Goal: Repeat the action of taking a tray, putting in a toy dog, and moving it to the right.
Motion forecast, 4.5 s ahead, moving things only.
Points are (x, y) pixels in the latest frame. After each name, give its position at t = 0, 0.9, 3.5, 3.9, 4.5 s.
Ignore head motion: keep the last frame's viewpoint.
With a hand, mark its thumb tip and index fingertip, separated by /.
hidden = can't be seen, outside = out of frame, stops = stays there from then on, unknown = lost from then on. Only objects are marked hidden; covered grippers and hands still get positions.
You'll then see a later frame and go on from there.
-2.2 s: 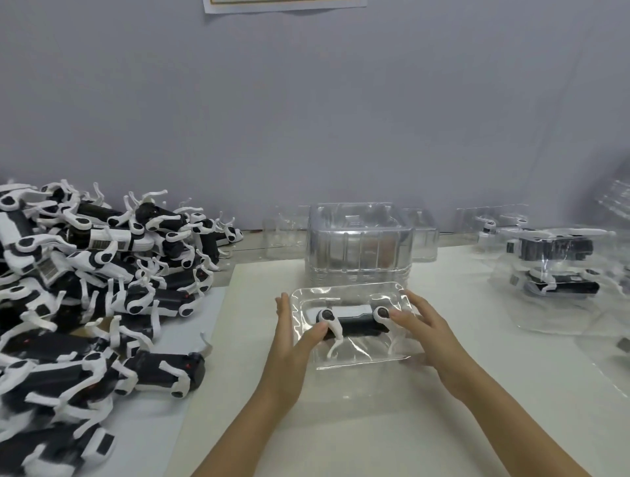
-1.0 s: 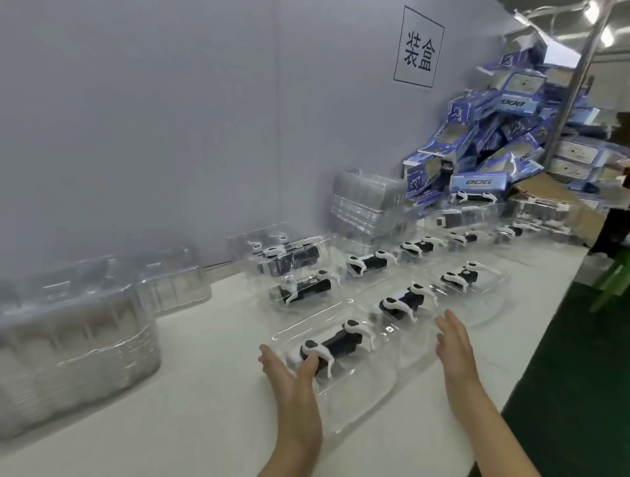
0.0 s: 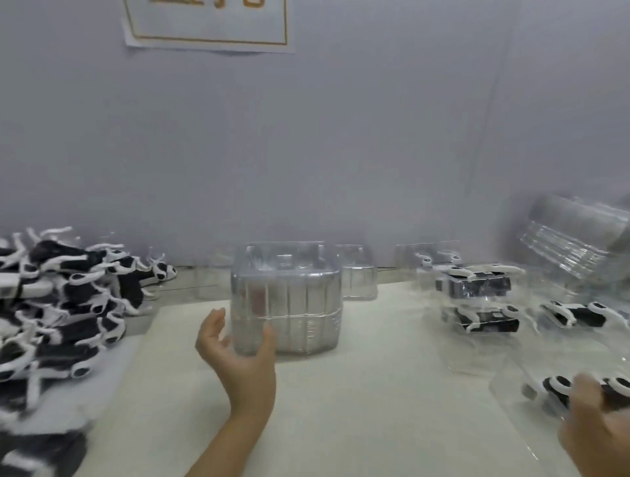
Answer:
clear plastic tray: hidden (282, 269) hidden (273, 409) (273, 409)
left hand: (271, 325)/(224, 313) (284, 312)/(242, 274) unknown
right hand: (617, 400)/(625, 375) (255, 293)/(294, 279) unknown

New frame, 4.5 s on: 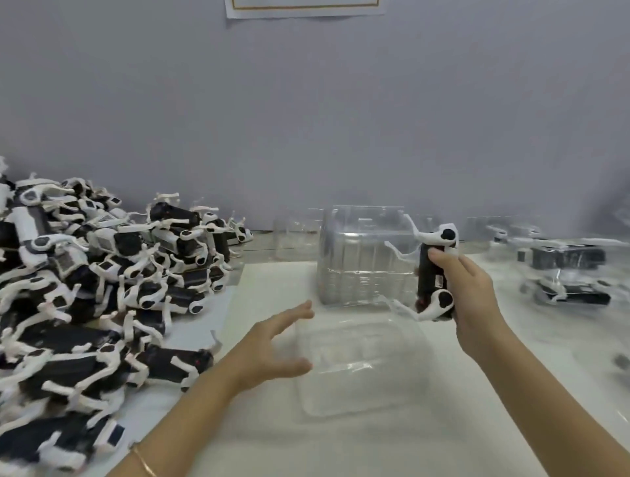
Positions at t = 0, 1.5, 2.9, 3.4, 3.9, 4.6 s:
clear plastic tray: (360, 364) (378, 374) (361, 326) (373, 320) (429, 317) (363, 321)
black and white toy dog: (433, 273) (385, 335) (366, 318) (381, 314) (403, 297) (376, 306)
left hand: (315, 370)/(319, 312) (351, 374)/(337, 307) (347, 326)/(305, 275) (367, 300)/(333, 250) (423, 334)/(399, 280) (337, 312)/(349, 283)
right hand: (428, 254)/(425, 260) (360, 321)/(354, 309) (399, 327)/(426, 277) (407, 319)/(413, 289) (389, 332)/(359, 335) (416, 307)/(401, 293)

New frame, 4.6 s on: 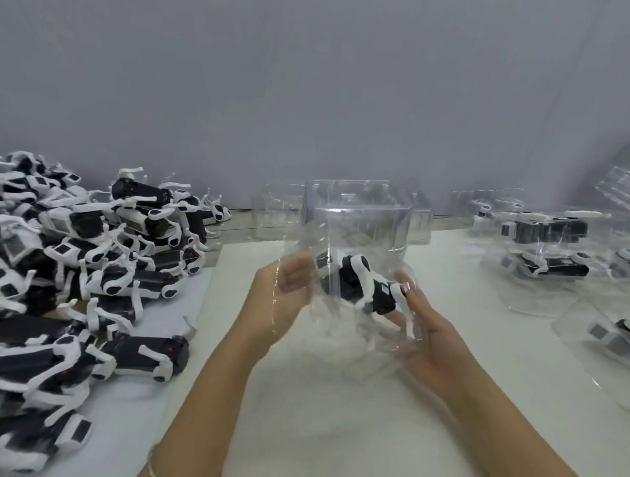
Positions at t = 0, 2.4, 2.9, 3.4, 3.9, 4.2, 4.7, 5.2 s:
clear plastic tray: (346, 300) (372, 304) (479, 329) (577, 352) outside outside hidden hidden
black and white toy dog: (359, 285) (374, 296) (479, 318) (574, 338) outside outside hidden hidden
left hand: (319, 292)/(330, 262) (357, 293)/(317, 265) unknown
right hand: (401, 285)/(385, 271) (402, 295)/(434, 251) outside outside outside outside (417, 235)/(452, 196) (397, 217)/(416, 218)

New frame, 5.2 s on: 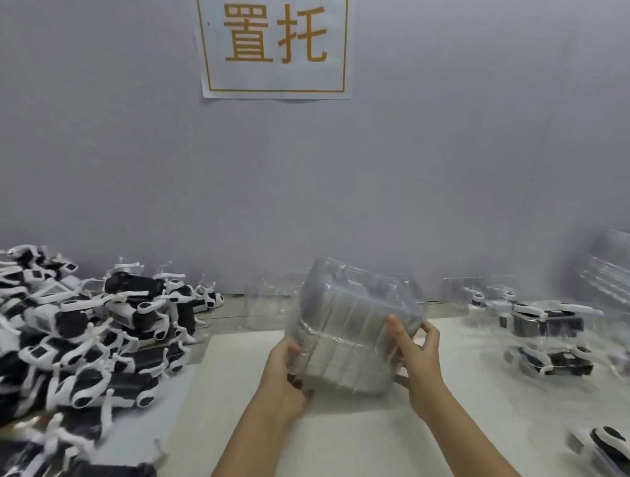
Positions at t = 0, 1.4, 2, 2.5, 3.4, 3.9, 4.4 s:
stack of clear plastic trays: (354, 327) (331, 339) (323, 339) (324, 337) (310, 336) (279, 329) (293, 335)
clear plastic tray: hidden hidden hidden hidden (360, 324) (401, 298) (434, 306)
left hand: (307, 353)/(309, 352) (354, 344)/(297, 306) (335, 336)/(284, 306) (338, 341)/(280, 305) (317, 337)/(260, 308) (271, 331)/(223, 315) (281, 343)/(283, 351)
right hand: (387, 319)/(407, 315) (362, 318)/(368, 311) (353, 326)/(363, 301) (362, 320)/(371, 301) (361, 317)/(362, 309) (424, 283)/(420, 277) (442, 45)/(434, 74)

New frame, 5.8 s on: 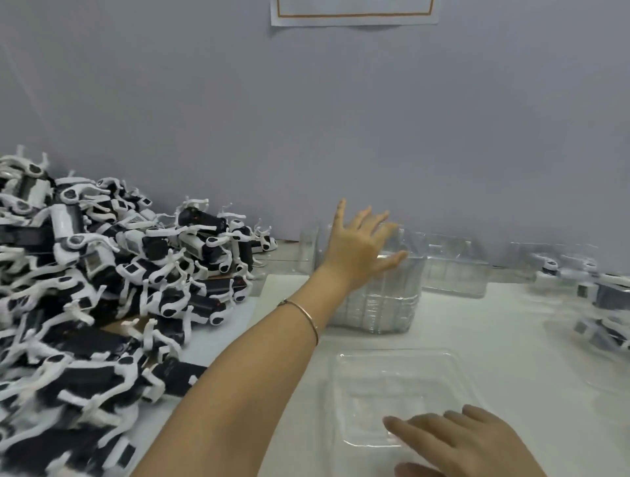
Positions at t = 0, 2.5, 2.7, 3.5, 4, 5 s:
stack of clear plastic trays: (372, 283) (382, 269) stops
clear plastic tray: (404, 403) hidden (376, 363) stops
black and white toy dog: hidden hidden hidden (396, 274) (398, 266) (361, 264)

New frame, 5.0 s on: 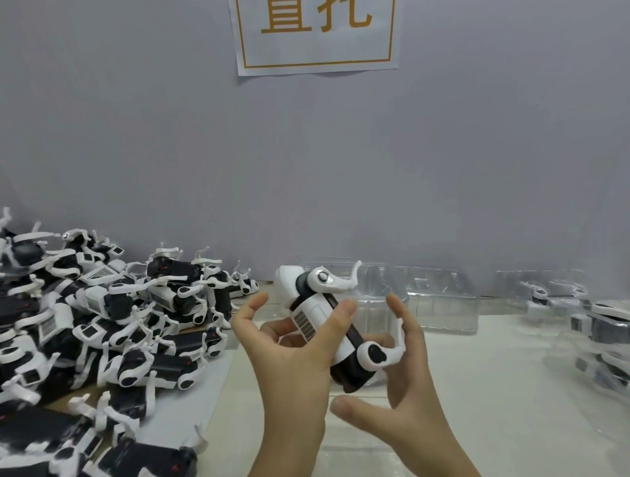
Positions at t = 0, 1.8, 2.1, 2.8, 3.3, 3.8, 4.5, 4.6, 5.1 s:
clear plastic tray: (354, 447) hidden (407, 462) outside outside outside outside outside (401, 464)
black and white toy dog: (327, 327) (486, 305) (512, 307) (499, 334) (409, 433) (403, 450) (395, 471) (398, 473) (401, 446)
right hand: (327, 413)/(384, 293) (487, 320)/(487, 280) (514, 315)/(516, 275) (501, 339)/(495, 300) (399, 416)/(391, 394) (398, 439)/(370, 412) (388, 464)/(370, 411) (431, 423)/(430, 358) (440, 445)/(453, 372)

